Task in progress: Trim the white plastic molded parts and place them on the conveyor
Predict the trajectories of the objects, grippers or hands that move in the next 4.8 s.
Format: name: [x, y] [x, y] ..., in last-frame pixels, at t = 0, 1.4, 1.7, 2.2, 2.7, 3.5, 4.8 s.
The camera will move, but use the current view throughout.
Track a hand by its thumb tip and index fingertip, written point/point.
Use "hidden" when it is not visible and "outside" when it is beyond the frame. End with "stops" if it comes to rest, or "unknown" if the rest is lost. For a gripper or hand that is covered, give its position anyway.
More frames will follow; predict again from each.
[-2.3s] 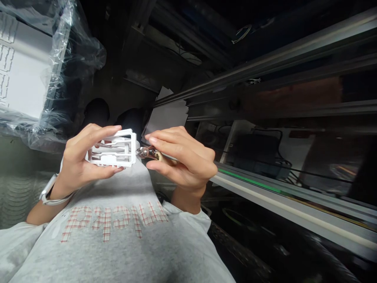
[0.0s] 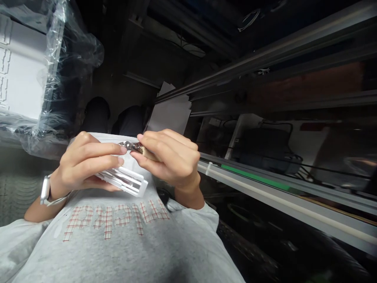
white plastic molded part stack: [122, 179] [94, 131] [91, 132] [88, 135] [88, 134] stops
metal nippers with beige handles: [138, 148] [133, 143] [130, 143] [128, 145] [129, 144] [130, 142] [127, 139]
left hand: [122, 184]/[119, 161] [108, 139]/[85, 114] [106, 139]/[80, 115] [104, 141]/[77, 120] [103, 140]/[78, 119] [105, 138]/[83, 119] [103, 138]/[82, 118]
right hand: [132, 150]/[134, 142] [126, 140]/[129, 139] [123, 141]/[126, 138] [120, 143]/[122, 142] [121, 141]/[123, 139] [123, 140]/[124, 140] [120, 140]/[121, 136]

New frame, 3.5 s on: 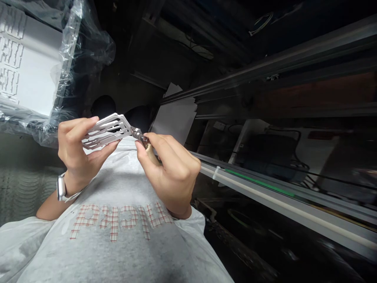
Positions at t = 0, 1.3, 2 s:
white plastic molded part stack: [107, 131] [104, 131] [117, 134]
metal nippers with beige handles: [145, 143] [143, 140] [142, 133]
left hand: [117, 138]/[103, 117] [116, 137]/[101, 116] [125, 145]/[122, 125]
right hand: [138, 140]/[139, 140] [136, 141]/[136, 136] [119, 146]/[116, 114]

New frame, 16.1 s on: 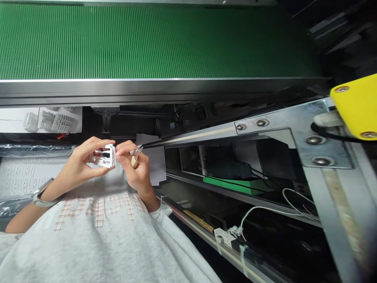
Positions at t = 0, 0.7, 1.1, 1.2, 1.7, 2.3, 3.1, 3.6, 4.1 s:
metal nippers with beige handles: [135, 156] [136, 157] [135, 158] [135, 158] [133, 160] [131, 161] [124, 166] [121, 164] [116, 163]
white plastic molded part stack: [103, 156] [105, 157] [104, 154] [104, 154] [101, 157] [100, 159] [98, 162] [95, 161] [90, 160]
left hand: [113, 164]/[117, 144] [115, 166]/[109, 147] [115, 163]/[109, 144] [114, 163]/[109, 144] [110, 166]/[106, 148] [112, 168]/[108, 149] [110, 176]/[105, 151] [108, 174]/[102, 152] [103, 175]/[98, 151]
right hand: [117, 155]/[116, 158] [119, 157]/[117, 157] [120, 155]/[119, 161] [120, 156]/[118, 162] [116, 161]/[118, 163] [115, 162]/[115, 164] [114, 177]/[119, 163] [113, 173]/[120, 165] [108, 171]/[114, 164]

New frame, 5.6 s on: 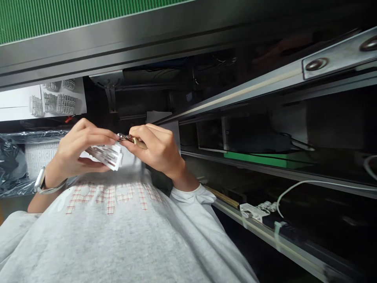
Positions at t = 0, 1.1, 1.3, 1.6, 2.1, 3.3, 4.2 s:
metal nippers with beige handles: [131, 139] [139, 143] [137, 139] [131, 135] [127, 134] [126, 134] [129, 136]
white plastic molded part stack: [106, 155] [110, 138] [108, 135] [104, 131] [100, 130] [97, 148] [98, 125]
left hand: [116, 165]/[114, 141] [124, 156]/[116, 123] [123, 153]/[114, 120] [120, 150]/[110, 118] [116, 148]/[107, 117] [114, 166]/[110, 130] [110, 134]/[94, 105]
right hand: [119, 142]/[130, 143] [130, 145]/[135, 142] [130, 141]/[134, 138] [122, 139]/[129, 137] [119, 140]/[127, 139] [116, 138]/[128, 138] [119, 134]/[127, 138]

